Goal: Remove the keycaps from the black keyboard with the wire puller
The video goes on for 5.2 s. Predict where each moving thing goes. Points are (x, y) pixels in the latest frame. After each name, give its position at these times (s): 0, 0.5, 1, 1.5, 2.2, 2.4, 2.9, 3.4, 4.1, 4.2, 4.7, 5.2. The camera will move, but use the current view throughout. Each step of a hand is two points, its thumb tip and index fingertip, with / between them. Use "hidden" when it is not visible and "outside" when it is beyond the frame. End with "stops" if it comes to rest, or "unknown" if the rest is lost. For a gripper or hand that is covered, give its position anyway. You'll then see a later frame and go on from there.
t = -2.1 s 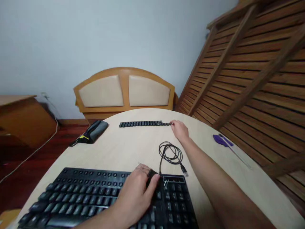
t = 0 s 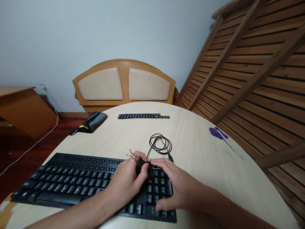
wire keycap puller with black handle: (141, 163) (139, 162) (143, 164) (144, 164) (144, 163) (144, 162) (143, 161) (138, 156) (140, 158) stops
black keycap: hidden hidden hidden hidden hidden hidden (154, 165) (158, 165) (176, 145) (177, 145) (179, 131) (172, 117)
left hand: (145, 163)/(146, 163) (144, 162)/(145, 161) (149, 166)/(150, 167) (150, 167)/(152, 170) (150, 165)/(152, 167) (150, 165)/(152, 168) (150, 164)/(152, 167) (145, 156)/(147, 159) (146, 158)/(148, 159) stops
right hand: (159, 209)/(150, 165) (158, 196)/(152, 167) (158, 184)/(154, 171) (158, 184)/(153, 171) (157, 179)/(153, 169) (157, 178)/(153, 172) (157, 174)/(154, 173) (161, 168)/(156, 163) (178, 146)/(176, 145) (178, 146)/(176, 144) (181, 133)/(179, 132) (174, 119)/(172, 118)

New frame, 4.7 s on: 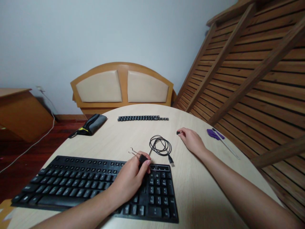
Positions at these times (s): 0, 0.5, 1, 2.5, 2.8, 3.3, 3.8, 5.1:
wire keycap puller with black handle: (143, 159) (143, 160) (144, 160) (144, 164) (147, 168) (147, 168) (148, 167) (147, 166)
black keycap: (178, 132) (171, 119) stops
left hand: (149, 159)/(150, 161) (148, 160)/(150, 162) (149, 161)/(151, 164) (150, 165)/(151, 168) (152, 170)/(154, 171) (154, 171)/(154, 171) (153, 169)/(155, 170) (152, 165)/(155, 170)
right hand: (180, 135)/(178, 133) (173, 121)/(171, 120) (172, 120)/(170, 118) (169, 211)/(157, 167) (166, 211)/(155, 166) (165, 208)/(154, 166) (161, 184)/(155, 171) (160, 176)/(154, 169)

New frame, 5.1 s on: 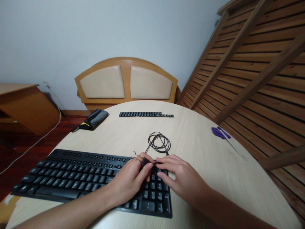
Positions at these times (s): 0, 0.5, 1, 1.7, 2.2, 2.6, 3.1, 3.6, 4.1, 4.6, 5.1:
wire keycap puller with black handle: (145, 162) (145, 162) (143, 160) (140, 156) (142, 159) (143, 159) stops
black keycap: hidden hidden (156, 165) (163, 160) (179, 143) (179, 142) (181, 129) (179, 115) (176, 114) stops
left hand: (151, 162)/(153, 168) (150, 161)/(153, 165) (149, 160)/(153, 164) (147, 156)/(149, 159) (149, 158)/(151, 161) (149, 158)/(152, 161) stops
right hand: (159, 173)/(153, 166) (160, 172)/(156, 168) (160, 173)/(156, 169) (165, 163)/(161, 159) (179, 144)/(177, 143) (179, 143)/(177, 142) (182, 131)/(179, 130) (177, 119)/(178, 116) (177, 117)/(175, 115) stops

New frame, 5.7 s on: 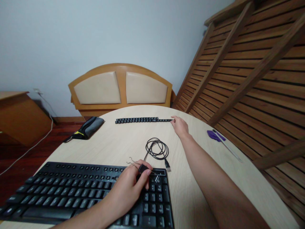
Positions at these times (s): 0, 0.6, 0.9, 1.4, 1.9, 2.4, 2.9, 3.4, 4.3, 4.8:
black keyboard: (89, 193) (89, 193) (88, 193) (84, 196) stops
wire keycap puller with black handle: (143, 169) (143, 169) (144, 172) (144, 175) (148, 179) (145, 176) (141, 172) stops
black keycap: hidden hidden hidden hidden hidden hidden (161, 183) (173, 160) (180, 135) (178, 122)
left hand: (149, 169)/(152, 171) (150, 169)/(152, 173) (153, 174)/(154, 173) (152, 177)/(152, 188) (154, 182)/(157, 183) (150, 178)/(152, 187) (148, 172)/(153, 179) (149, 172)/(152, 178) stops
right hand: (172, 122)/(171, 118) (175, 140)/(171, 137) (167, 181)/(161, 175) (164, 185)/(157, 181) (160, 187)/(153, 179) (161, 186)/(157, 182) (162, 186)/(159, 183) (173, 160)/(170, 158) (181, 136)/(179, 135) (178, 124)/(177, 122)

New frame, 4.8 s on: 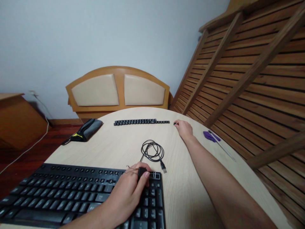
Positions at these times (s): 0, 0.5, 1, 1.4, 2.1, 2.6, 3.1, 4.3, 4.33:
black keyboard: (83, 197) (83, 197) (83, 197) (83, 197) (103, 191) (164, 180) (169, 177) (176, 184) (176, 183)
wire keycap puller with black handle: (142, 172) (142, 171) (142, 171) (137, 168) (124, 157) (123, 153) (121, 148) (118, 154) (118, 154)
left hand: (147, 170)/(151, 176) (147, 171)/(151, 176) (147, 171)/(151, 176) (144, 166)/(147, 171) (132, 154)/(135, 155) (131, 150)/(132, 154) (129, 146)/(130, 151) (124, 155)/(122, 164) (125, 156)/(122, 165)
right hand: (176, 125)/(175, 124) (172, 123)/(171, 121) (173, 123)/(173, 118) (164, 135)/(163, 134) (158, 173)/(153, 169) (199, 162)/(194, 161) (191, 157)/(186, 158) (203, 161)/(193, 162) (203, 161)/(192, 162)

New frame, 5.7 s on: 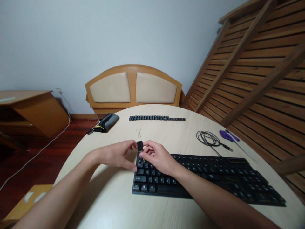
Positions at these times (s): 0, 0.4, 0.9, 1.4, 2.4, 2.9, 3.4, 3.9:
black keyboard: (203, 177) (201, 177) (204, 180) (204, 185) (202, 177) (202, 178) stops
wire keycap puller with black handle: (140, 146) (149, 141) (171, 146) (153, 134) (149, 144) (152, 138) (157, 134) (156, 135)
black keycap: hidden hidden hidden hidden hidden (146, 150) (145, 147) (139, 137)
left hand: (136, 171)/(136, 153) (146, 173)/(136, 161) (145, 164)/(145, 156) (146, 160)/(149, 145) (149, 160)/(149, 151) (150, 157)/(143, 157) (148, 150)/(144, 153) (138, 135)/(137, 138)
right hand: (139, 155)/(139, 148) (143, 146)/(147, 144) (162, 151)/(165, 149) (146, 137)/(149, 135) (146, 149)/(144, 150) (145, 143)/(146, 144) (152, 137)/(152, 137) (151, 139)/(152, 138)

